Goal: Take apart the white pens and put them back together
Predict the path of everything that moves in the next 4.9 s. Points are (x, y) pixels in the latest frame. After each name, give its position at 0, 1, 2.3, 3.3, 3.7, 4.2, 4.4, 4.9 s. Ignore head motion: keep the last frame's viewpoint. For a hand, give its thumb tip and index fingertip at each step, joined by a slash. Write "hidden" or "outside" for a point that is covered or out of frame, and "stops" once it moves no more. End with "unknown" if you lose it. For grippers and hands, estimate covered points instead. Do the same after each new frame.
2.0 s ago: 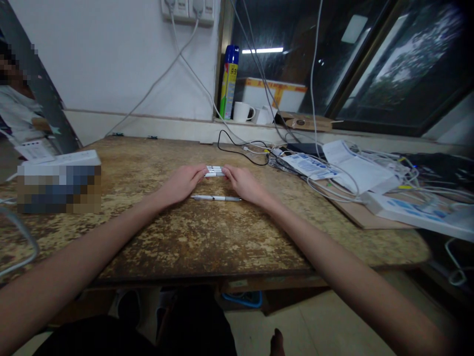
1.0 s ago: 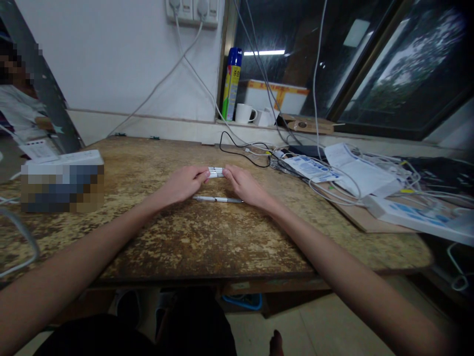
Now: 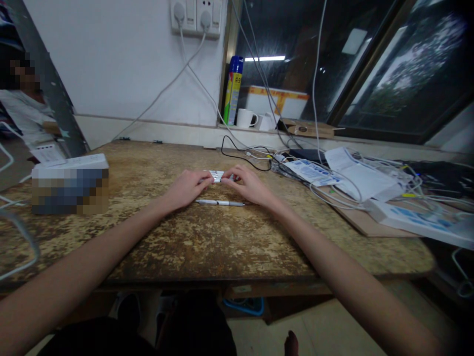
white pen: (216, 179) (218, 179) (213, 177) (198, 177) stops
grey pen grip: hidden hidden (232, 176) (245, 174) (244, 171) (243, 168) (244, 168) hidden
left hand: (214, 180)/(214, 187) (215, 179)/(212, 189) (210, 179)/(221, 175) (206, 176)/(211, 173) stops
right hand: (224, 181)/(225, 183) (223, 180)/(224, 184) (231, 174)/(227, 172) (244, 163)/(242, 175) (241, 162)/(240, 176) (235, 170)/(236, 169) (235, 170)/(235, 169) (238, 164)/(237, 177)

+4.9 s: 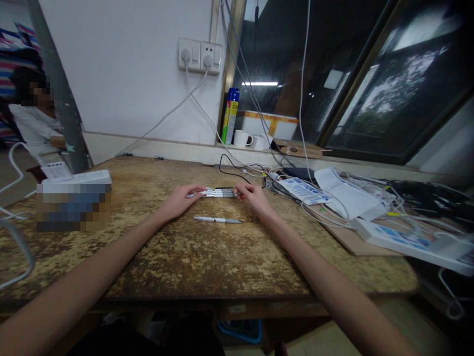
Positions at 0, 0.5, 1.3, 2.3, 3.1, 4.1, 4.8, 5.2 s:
white pen: (196, 193) (198, 193) (201, 195) (200, 195) (212, 199) (213, 199) (211, 197) (205, 187)
grey pen grip: hidden hidden hidden (237, 189) (223, 198) (221, 199) hidden hidden
left hand: (205, 194)/(208, 193) (204, 192)/(207, 192) (209, 196)/(213, 193) (210, 197)/(213, 194) (215, 202)/(218, 199) (214, 200)/(217, 198) (213, 200)/(212, 205) (210, 190)/(210, 189)
right hand: (236, 184)/(234, 195) (239, 182)/(238, 195) (231, 188)/(231, 197) (234, 190)/(230, 188) (222, 194)/(219, 196) (224, 194)/(221, 196) (222, 195)/(225, 205) (227, 189)/(230, 201)

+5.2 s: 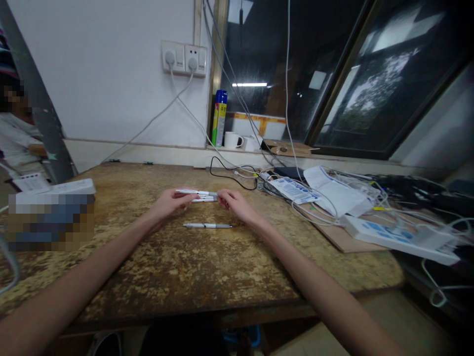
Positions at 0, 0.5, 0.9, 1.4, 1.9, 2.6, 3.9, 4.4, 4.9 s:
white pen: (194, 193) (208, 196) (235, 193) (234, 194) (238, 189) (237, 192) (237, 193) (207, 201) (207, 218)
left hand: (199, 196)/(200, 194) (208, 201)/(210, 204) (197, 193)/(203, 200) (197, 195)/(202, 203) (199, 201)/(201, 210) (200, 203)/(201, 210) (202, 204)/(204, 210) (210, 207)/(209, 204) (193, 218)/(192, 218)
right hand: (217, 194)/(220, 206) (209, 189)/(206, 193) (247, 170)/(246, 178) (249, 172)/(250, 175) (253, 170)/(253, 174) (251, 171)/(250, 174) (249, 169)/(249, 177) (208, 205)/(208, 204) (219, 217)/(221, 220)

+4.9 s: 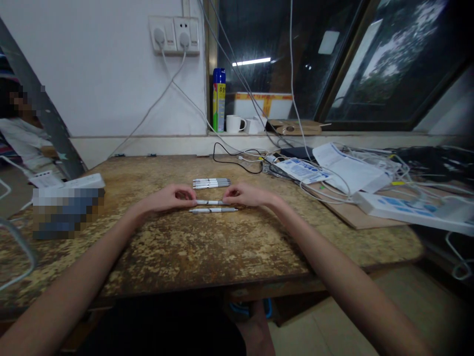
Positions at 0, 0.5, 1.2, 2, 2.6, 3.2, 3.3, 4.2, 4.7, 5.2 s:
white pen: (211, 186) (211, 186) (203, 194) (208, 191) (208, 188) (203, 189) (201, 188) (202, 187) (195, 185) (194, 184)
grey pen grip: hidden hidden hidden hidden (216, 189) (214, 186) (213, 186) (216, 184) (222, 178) (228, 173)
left hand: (197, 203)/(197, 204) (195, 190)/(196, 187) (203, 197)/(203, 195) (205, 192)/(205, 199) (202, 192)/(207, 194) (201, 189)/(200, 202) (199, 189)/(201, 200) (198, 189)/(198, 204) (195, 189)/(206, 185) (193, 188)/(204, 185)
right hand: (223, 202)/(225, 205) (228, 185)/(235, 193) (219, 190)/(220, 193) (216, 187)/(219, 196) (211, 191)/(213, 191) (209, 188)/(210, 192) (207, 190)/(207, 189) (209, 188)/(211, 184) (216, 181)/(215, 180) (228, 171)/(227, 171)

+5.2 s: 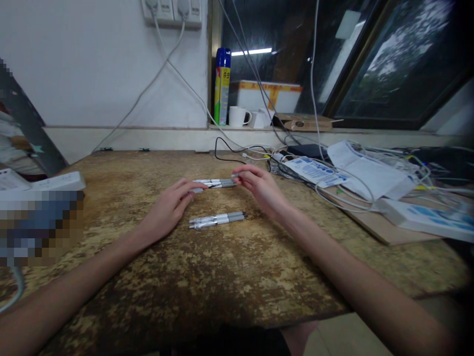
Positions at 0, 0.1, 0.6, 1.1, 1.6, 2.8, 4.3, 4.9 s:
white pen: (197, 191) (197, 191) (196, 189) (187, 189) (188, 190) (190, 190) (192, 198) (193, 201)
grey pen grip: (237, 176) (236, 178) (228, 190) (240, 180) (240, 179) (244, 178) (231, 189) (230, 191)
thin pen refill: (218, 183) (219, 184) (214, 185) (214, 180) (215, 183) (218, 177) (212, 193) (214, 195)
left hand: (195, 194)/(208, 190) (195, 194)/(208, 190) (196, 193)/(205, 184) (194, 190)/(197, 185) (195, 189)/(199, 187) (196, 189)/(200, 187) (201, 198)/(206, 193) (205, 200)/(208, 197)
right hand: (238, 174)/(235, 173) (236, 174)/(233, 178) (228, 177)/(227, 191) (231, 181)/(232, 182) (231, 182)/(230, 182) (235, 177)/(236, 182) (222, 191)/(222, 195) (221, 194)/(220, 198)

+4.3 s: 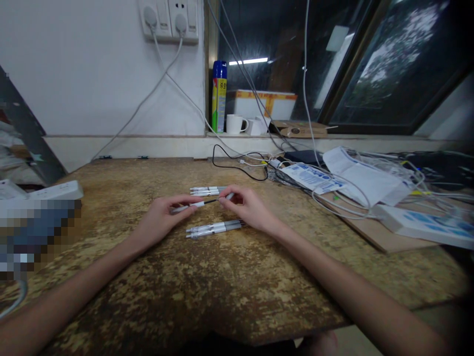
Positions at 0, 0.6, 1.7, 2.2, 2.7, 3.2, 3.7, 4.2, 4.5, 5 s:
white pen: (190, 207) (191, 210) (195, 208) (201, 212) (198, 208) (198, 207) (198, 209) (197, 209) (189, 198) (191, 209)
grey pen grip: (228, 197) (227, 199) (221, 199) (220, 209) (216, 203) (213, 201) (214, 205) (211, 204) hidden hidden
left hand: (198, 207)/(203, 201) (202, 209)/(205, 205) (203, 209)/(207, 203) (207, 214)/(212, 208) (205, 210)/(209, 204) (204, 208)/(207, 204) (205, 210)/(208, 204) (204, 210)/(205, 202) (197, 199)/(198, 196) (201, 200)/(210, 200)
right hand: (219, 199)/(219, 203) (218, 202)/(218, 206) (215, 205)/(213, 202) (219, 195)/(213, 203) (219, 199)/(216, 198) (219, 199)/(224, 209) (218, 198)/(229, 214) (218, 198)/(229, 213) (220, 193)/(230, 211) (208, 211)/(214, 205)

